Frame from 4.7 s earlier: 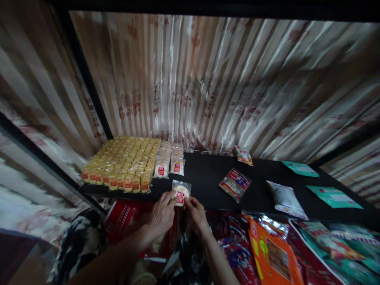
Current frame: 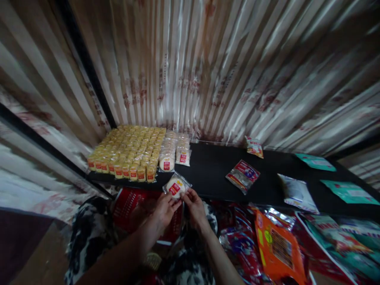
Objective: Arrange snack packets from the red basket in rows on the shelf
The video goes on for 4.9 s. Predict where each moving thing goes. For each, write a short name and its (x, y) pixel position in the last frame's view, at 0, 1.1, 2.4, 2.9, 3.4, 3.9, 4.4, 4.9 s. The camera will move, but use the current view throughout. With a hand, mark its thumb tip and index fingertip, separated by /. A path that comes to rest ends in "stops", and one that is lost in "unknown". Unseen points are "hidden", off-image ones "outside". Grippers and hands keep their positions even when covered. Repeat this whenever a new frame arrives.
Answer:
round white cracker packet with red label: (176, 188) (167, 168) stops
round white cracker packet with red label: hidden hidden hidden hidden (154, 209) (161, 209) (188, 183) (186, 164)
left hand: (173, 193)/(171, 190) (169, 179)/(168, 172) unknown
right hand: (181, 193)/(182, 189) (173, 167)/(174, 164) unknown

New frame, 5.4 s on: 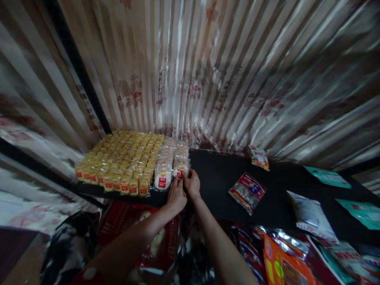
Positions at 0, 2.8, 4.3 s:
round white cracker packet with red label: hidden (144, 225) (183, 181)
left hand: (182, 193)/(182, 179) (143, 218)/(144, 224) (181, 201)/(186, 188)
right hand: (184, 172)/(186, 170) (149, 225)/(151, 218) (185, 186)/(186, 186)

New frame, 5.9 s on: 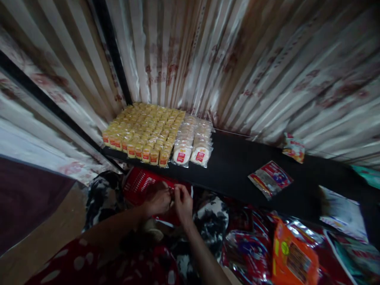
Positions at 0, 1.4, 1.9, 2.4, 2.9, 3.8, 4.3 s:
round white cracker packet with red label: hidden (156, 199) (160, 191) (160, 206) (193, 189) (202, 159) (201, 159)
right hand: (177, 188)/(174, 187) (154, 191)/(154, 191) (164, 192)/(164, 191) (170, 203)/(167, 188) (197, 193)/(195, 190) (205, 164)/(206, 163) (206, 164)/(210, 162)

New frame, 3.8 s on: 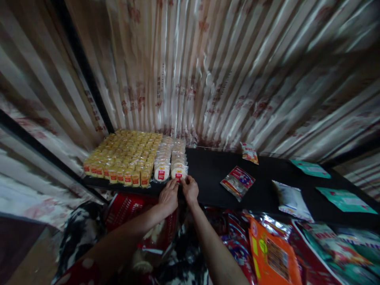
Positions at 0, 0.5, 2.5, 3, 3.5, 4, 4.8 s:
round white cracker packet with red label: hidden hidden (148, 216) (144, 227) (163, 202) (163, 181) (161, 175)
left hand: (174, 196)/(178, 185) (175, 192)/(179, 181) (145, 221)/(150, 216) (146, 223)/(146, 224) (159, 192)/(162, 187) (157, 198)/(163, 187) (160, 193)/(162, 183)
right hand: (182, 178)/(184, 177) (182, 178)/(186, 175) (152, 216)/(152, 214) (150, 223)/(146, 207) (165, 202)/(164, 201) (166, 184)/(168, 184) (165, 181)/(168, 176)

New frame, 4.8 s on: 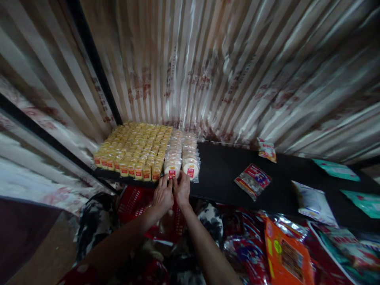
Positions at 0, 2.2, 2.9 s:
left hand: (172, 190)/(173, 179) (161, 204)/(162, 205) (164, 210)/(162, 206)
right hand: (176, 177)/(179, 172) (167, 213)/(166, 211) (174, 204)/(174, 199)

